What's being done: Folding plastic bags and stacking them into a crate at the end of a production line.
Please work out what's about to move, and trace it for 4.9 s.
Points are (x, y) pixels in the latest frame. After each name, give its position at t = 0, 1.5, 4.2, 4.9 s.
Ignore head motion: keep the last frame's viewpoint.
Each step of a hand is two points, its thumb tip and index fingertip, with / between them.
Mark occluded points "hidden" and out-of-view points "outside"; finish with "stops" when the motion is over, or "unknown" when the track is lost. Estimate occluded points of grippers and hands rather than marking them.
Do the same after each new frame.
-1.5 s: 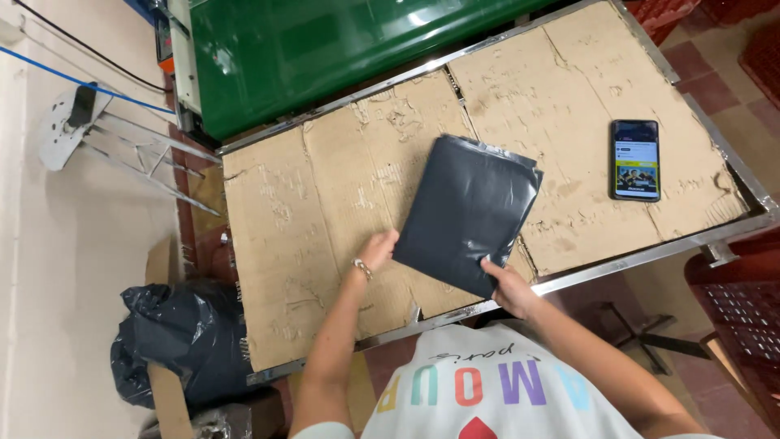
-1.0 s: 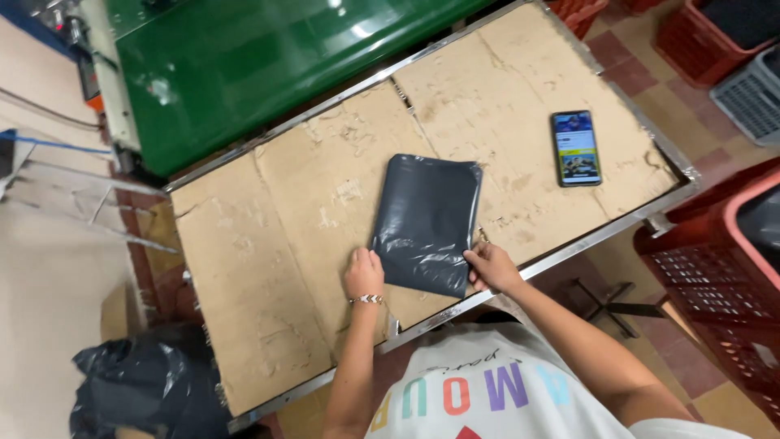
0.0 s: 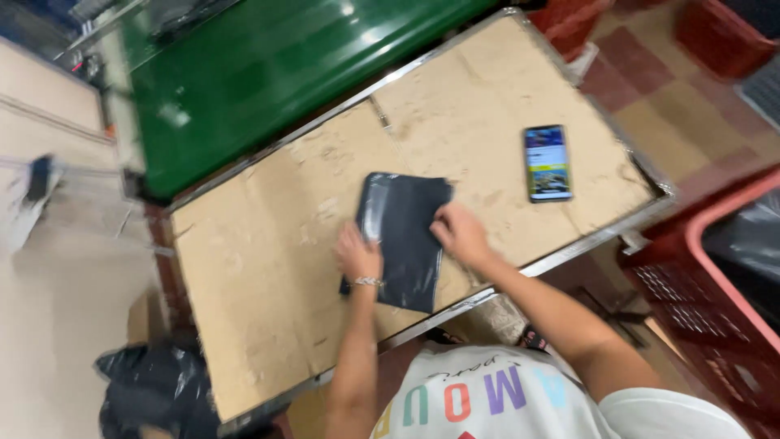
black plastic bag: (400, 240) outside hidden hidden
black plastic bag: hidden hidden (305, 264) (307, 182)
left hand: (379, 240)/(356, 224) outside outside (239, 308)/(241, 328)
right hand: (434, 222)/(437, 213) outside (454, 271)/(447, 271) (439, 197)/(445, 195)

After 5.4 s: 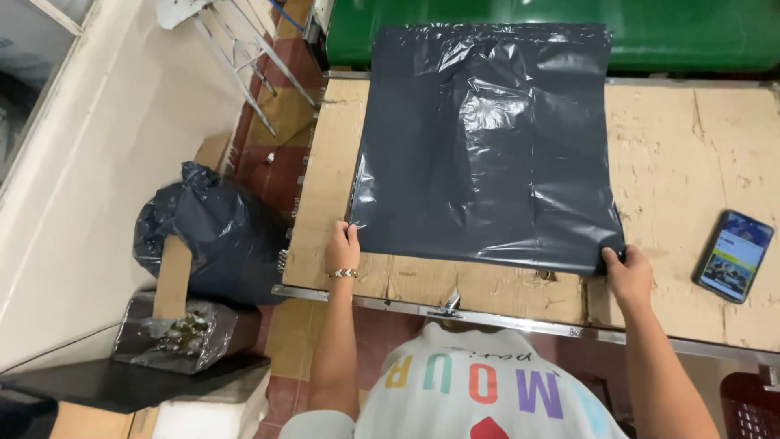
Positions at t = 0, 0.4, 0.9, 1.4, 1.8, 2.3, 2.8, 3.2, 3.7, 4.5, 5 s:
black plastic bag: (485, 146) (481, 187) (486, 184) (481, 195) (482, 184) (493, 174) (485, 208) (485, 206) (482, 221) (470, 205) (466, 207)
left hand: (352, 226)/(350, 233) (361, 271)/(352, 267) (425, 243)/(410, 207) (473, 177)/(475, 151) (453, 146)/(445, 119) (460, 146)/(459, 118) (363, 160)/(365, 130) (418, 130)/(412, 114) (376, 142)/(382, 132) (355, 230)/(362, 240) (447, 242)/(450, 220)
right hand: (608, 248)/(616, 264) (604, 293)/(618, 297) (531, 247)/(555, 217) (488, 176)/(494, 151) (562, 109)/(602, 98) (578, 93)/(586, 87) (587, 165)/(583, 158) (539, 132)/(534, 112) (561, 146)/(558, 129) (587, 258)/(584, 254) (468, 241)/(469, 214)

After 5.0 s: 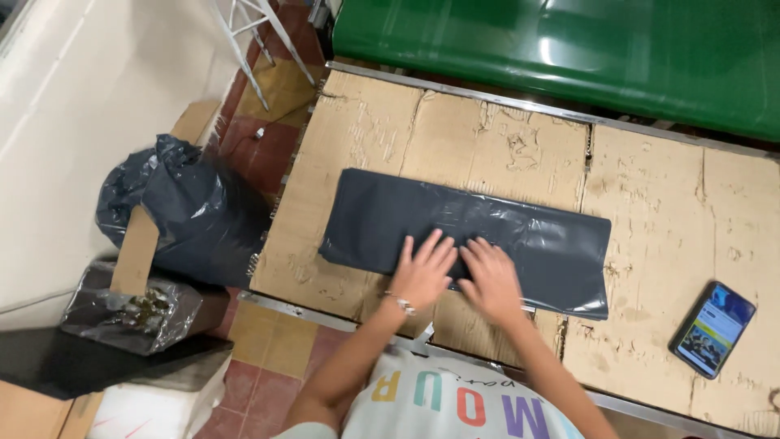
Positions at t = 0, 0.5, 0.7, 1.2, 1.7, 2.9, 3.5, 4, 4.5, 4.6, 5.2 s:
black plastic bag: (466, 241) (470, 243) (471, 245) (474, 244) (494, 271) (514, 263) (612, 323) outside outside outside outside
left hand: (439, 275)/(446, 252) (459, 233)/(459, 202) (474, 242)/(471, 200) (381, 276)/(381, 258) (449, 254)/(449, 267) (473, 237)/(457, 226) (593, 321)/(590, 311) outside outside outside (631, 426)/(641, 414)
right hand: (462, 279)/(467, 250) (483, 235)/(503, 205) (480, 223)/(503, 193) (452, 284)/(464, 246) (460, 330)/(454, 324) (530, 314)/(540, 321) (615, 356)/(642, 337) outside outside outside outside

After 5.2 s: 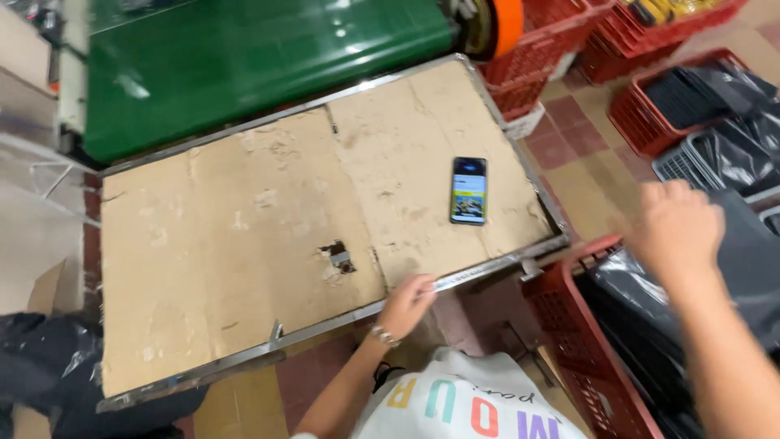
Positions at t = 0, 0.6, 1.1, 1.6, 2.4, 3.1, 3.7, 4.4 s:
left hand: (429, 294)/(434, 281) (249, 292)/(240, 278) (224, 253)/(227, 257) (222, 252)/(222, 255) (219, 254)/(221, 258) (218, 255)/(220, 259) (219, 256)/(220, 260) (250, 184)/(254, 183)
right hand: (604, 229)/(647, 195) (323, 236)/(329, 207) (312, 235)/(330, 212) (308, 227)/(312, 209) (305, 227)/(310, 210) stops

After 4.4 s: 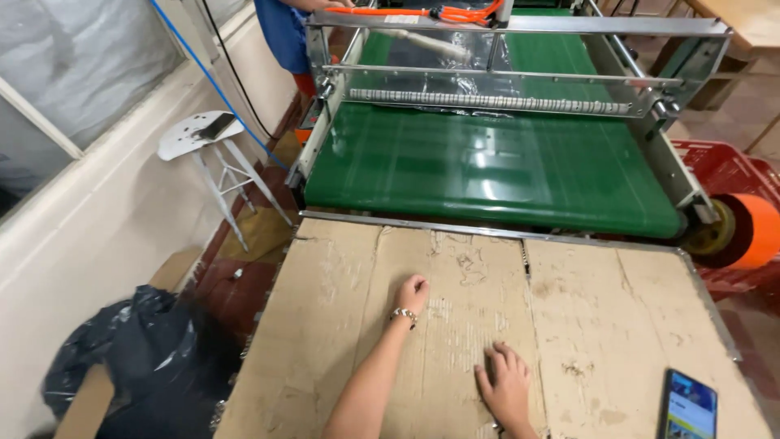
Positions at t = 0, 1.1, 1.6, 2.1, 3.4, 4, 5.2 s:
black plastic bag: (448, 76) (451, 168) (438, 280) (448, 342) (444, 318) (449, 314) (469, 324)
left hand: (426, 282)/(428, 283) (400, 235)/(404, 238) (398, 323)/(387, 307) (366, 242)/(351, 262) (326, 380)/(299, 372) (316, 385)/(312, 395) (419, 420)/(419, 378)
right hand: (476, 367)/(486, 350) (476, 374)/(486, 355) (529, 365)/(535, 351) (636, 426)/(621, 417) (579, 387)/(566, 376) (605, 404)/(601, 400) (476, 421)/(472, 386)

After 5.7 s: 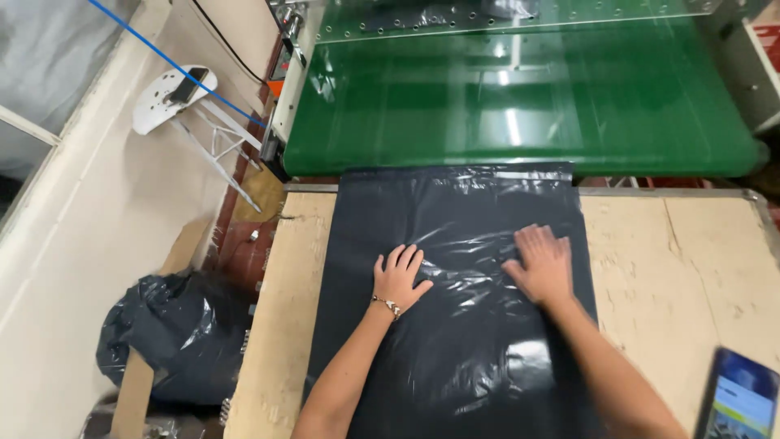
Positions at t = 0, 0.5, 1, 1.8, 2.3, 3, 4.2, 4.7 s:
black plastic bag: (453, 305) (459, 288) (464, 336) (467, 346) (455, 338) (457, 345) (462, 345) (495, 354)
left hand: (433, 285)/(425, 253) (452, 271)/(452, 241) (401, 261)/(397, 240) (358, 233)/(367, 230) (317, 339)/(321, 346) (444, 392)/(435, 351) (374, 402)/(373, 392) (421, 322)/(423, 339)
right hand: (503, 264)/(515, 232) (546, 191)/(560, 189) (584, 264)/(576, 263) (549, 254)/(549, 242) (600, 362)/(603, 365) (438, 391)/(449, 347) (411, 423)/(414, 378) (498, 422)/(490, 420)

